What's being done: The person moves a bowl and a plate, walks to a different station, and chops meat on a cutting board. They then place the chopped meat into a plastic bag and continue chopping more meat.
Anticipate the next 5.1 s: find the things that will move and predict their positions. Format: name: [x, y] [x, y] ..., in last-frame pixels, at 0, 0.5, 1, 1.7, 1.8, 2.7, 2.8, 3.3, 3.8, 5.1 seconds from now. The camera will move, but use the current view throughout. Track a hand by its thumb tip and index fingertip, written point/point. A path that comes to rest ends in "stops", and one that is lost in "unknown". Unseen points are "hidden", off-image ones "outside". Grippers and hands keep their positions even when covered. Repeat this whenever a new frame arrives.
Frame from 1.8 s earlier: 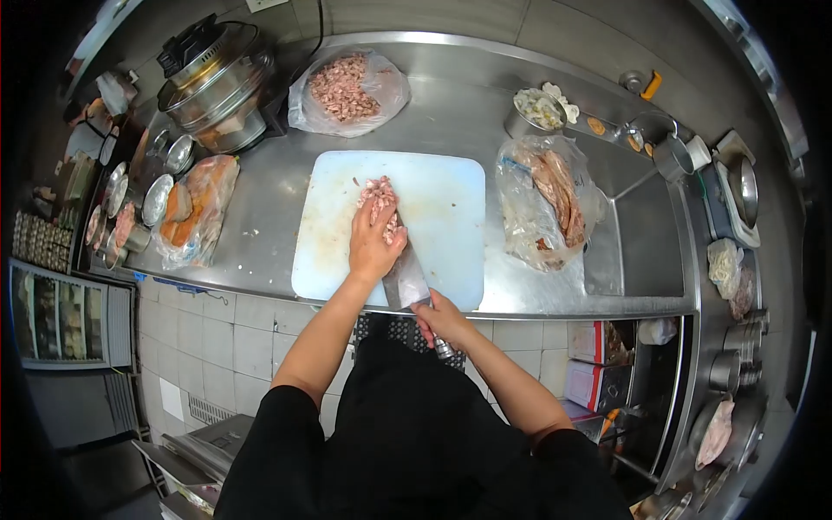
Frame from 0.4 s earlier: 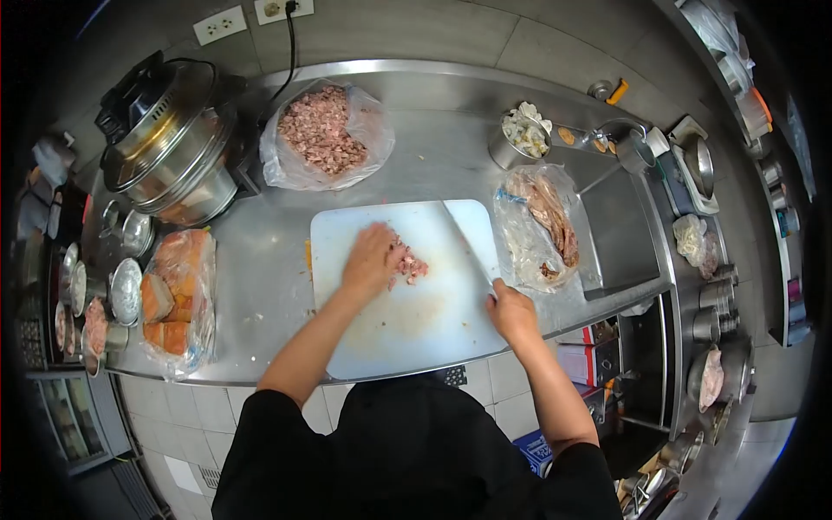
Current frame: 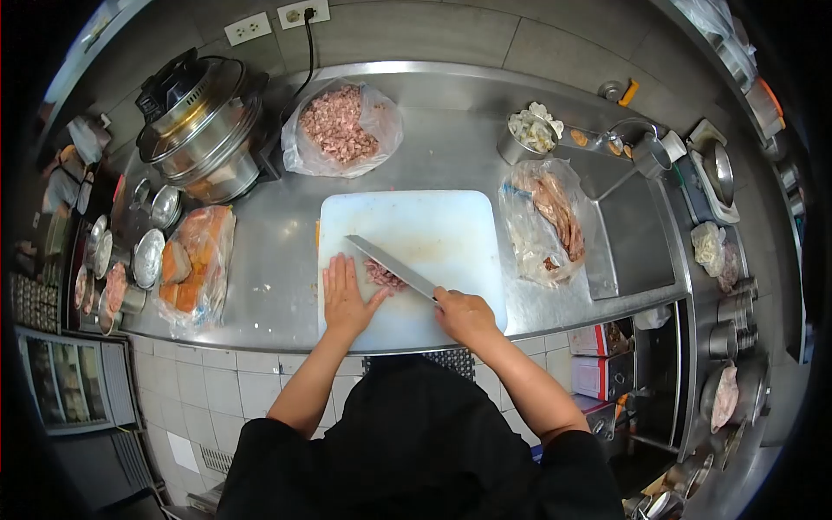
steel cleaver: [397, 269] [466, 296] [385, 240] [436, 270] [435, 272] [581, 292] [603, 297] [631, 297] [594, 259] [465, 269]
small pile of diced meat: [383, 272] [402, 276] [334, 175] [351, 122] hidden hidden hidden hidden hidden hidden
long strip of cooked pork: [553, 212] [553, 212] [553, 212] [553, 212] [553, 212] [553, 212] [554, 215] [532, 220] [430, 220] [389, 266]
left hand: [383, 286]/[351, 256] [421, 272]/[406, 253] [345, 163]/[337, 157] [367, 125]/[359, 109] [365, 122]/[360, 112] [528, 187]/[528, 175] [552, 210]/[558, 197] [540, 220]/[549, 211] [453, 196]/[437, 191] [392, 276]/[374, 267]
right hand: [442, 308]/[443, 300] [478, 341]/[477, 341] [400, 289]/[413, 289] [447, 321]/[460, 326] [448, 325]/[462, 326] [562, 341]/[563, 345] [586, 343]/[585, 349] [618, 336]/[618, 341] [591, 307]/[591, 310] [484, 313]/[490, 309]

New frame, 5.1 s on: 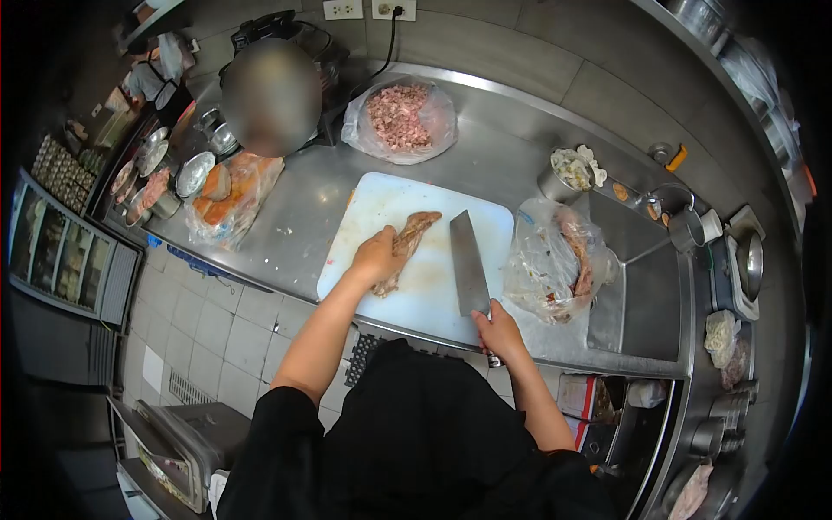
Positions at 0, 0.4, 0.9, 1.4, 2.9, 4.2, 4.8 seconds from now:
steel cleaver: [469, 268] [468, 268] [460, 268] [453, 265] hidden [434, 253] [402, 235]
long strip of cooked pork: [403, 248] [382, 244] stops
left hand: [401, 253]/[388, 241] [378, 244]/[386, 237] [398, 253]/[406, 243] [401, 254]/[410, 246] [400, 259]/[406, 245] [385, 248]/[384, 237] [383, 247]/[382, 238]
right hand: [474, 313]/[481, 314] [476, 313]/[482, 314] [476, 308]/[486, 308] [490, 299]/[497, 293] unknown

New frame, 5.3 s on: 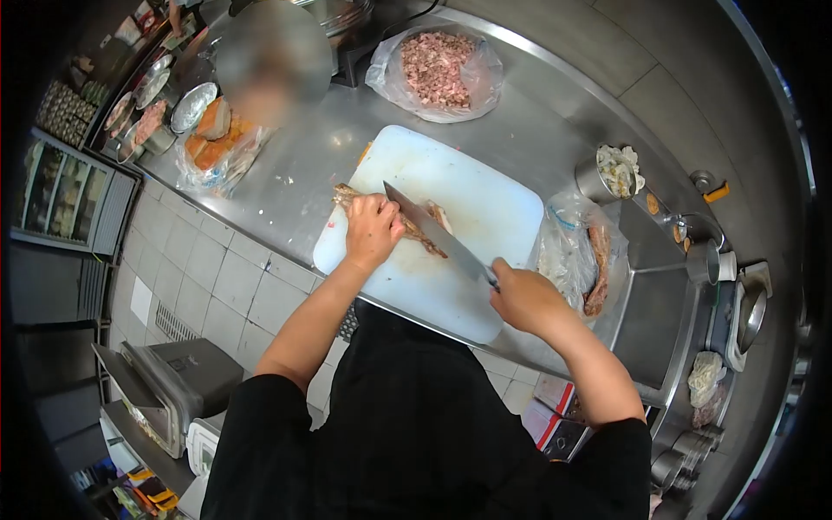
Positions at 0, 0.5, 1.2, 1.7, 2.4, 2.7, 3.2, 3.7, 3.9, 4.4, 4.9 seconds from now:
steel cleaver: [439, 234] [422, 220] [414, 210] [421, 217] [397, 211] [399, 206] [419, 219] [409, 221] [398, 214] [399, 203] [424, 233]
left hand: [395, 219]/[396, 211] [391, 225]/[392, 211] [404, 235]/[411, 218] [391, 220]/[390, 211] [389, 225]/[390, 215] [388, 216]/[380, 207] [376, 216]/[373, 203] [378, 215]/[376, 201] [377, 215]/[375, 204] [377, 225]/[376, 208] [378, 222]/[377, 205]
right hand: [492, 290]/[494, 273] [482, 276]/[481, 256] [454, 272]/[454, 251] [470, 277]/[468, 246] [445, 267]/[450, 253] [442, 259]/[444, 240] [477, 277]/[482, 258] [466, 280]/[474, 265] [448, 270]/[453, 253] [444, 261]/[448, 241] [486, 292]/[494, 274]

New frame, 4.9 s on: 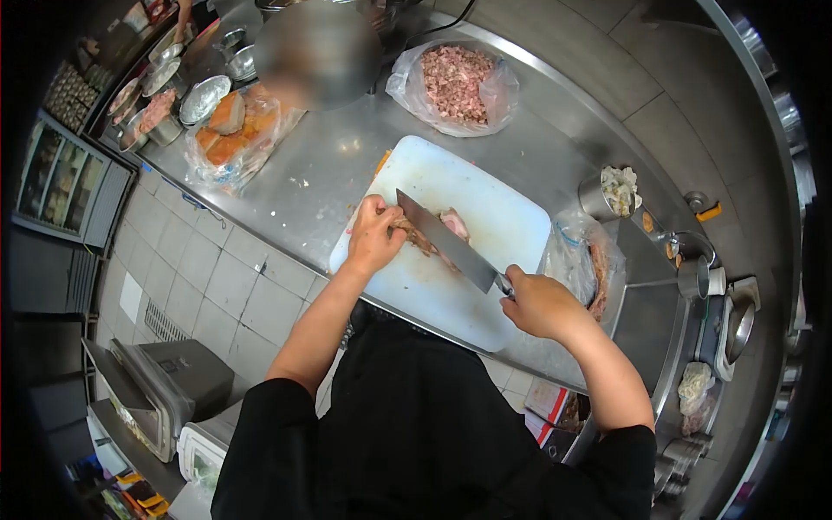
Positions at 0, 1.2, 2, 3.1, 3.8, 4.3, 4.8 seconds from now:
steel cleaver: [450, 244] [440, 237] [424, 214] [420, 206] [431, 224] [426, 224] [401, 200]
right hand: [508, 302]/[514, 285] [498, 294]/[506, 280] [466, 272]/[471, 247] [453, 269]/[462, 235] [486, 286]/[497, 271] [472, 278]/[480, 263] [430, 255]/[436, 235]

